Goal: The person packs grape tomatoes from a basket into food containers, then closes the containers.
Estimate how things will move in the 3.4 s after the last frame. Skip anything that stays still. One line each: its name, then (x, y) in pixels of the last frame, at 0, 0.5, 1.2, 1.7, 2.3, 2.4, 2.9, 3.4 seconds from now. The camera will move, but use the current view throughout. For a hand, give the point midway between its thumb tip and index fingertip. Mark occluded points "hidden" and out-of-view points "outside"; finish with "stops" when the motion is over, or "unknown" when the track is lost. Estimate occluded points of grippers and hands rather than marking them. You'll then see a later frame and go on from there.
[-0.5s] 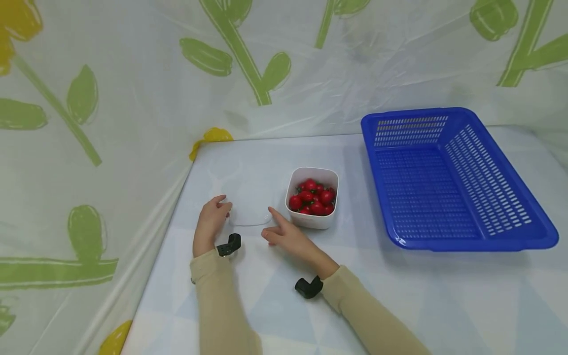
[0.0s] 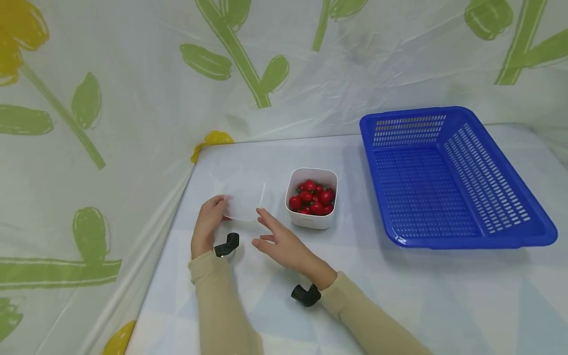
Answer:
translucent square plastic lid: (243, 200) (256, 165) (302, 185) (312, 207) (314, 197) stops
left hand: (227, 199) (240, 173) (279, 168) (300, 176) (295, 176) stops
right hand: (252, 224) (285, 190) (323, 173) (326, 178) (331, 178) stops

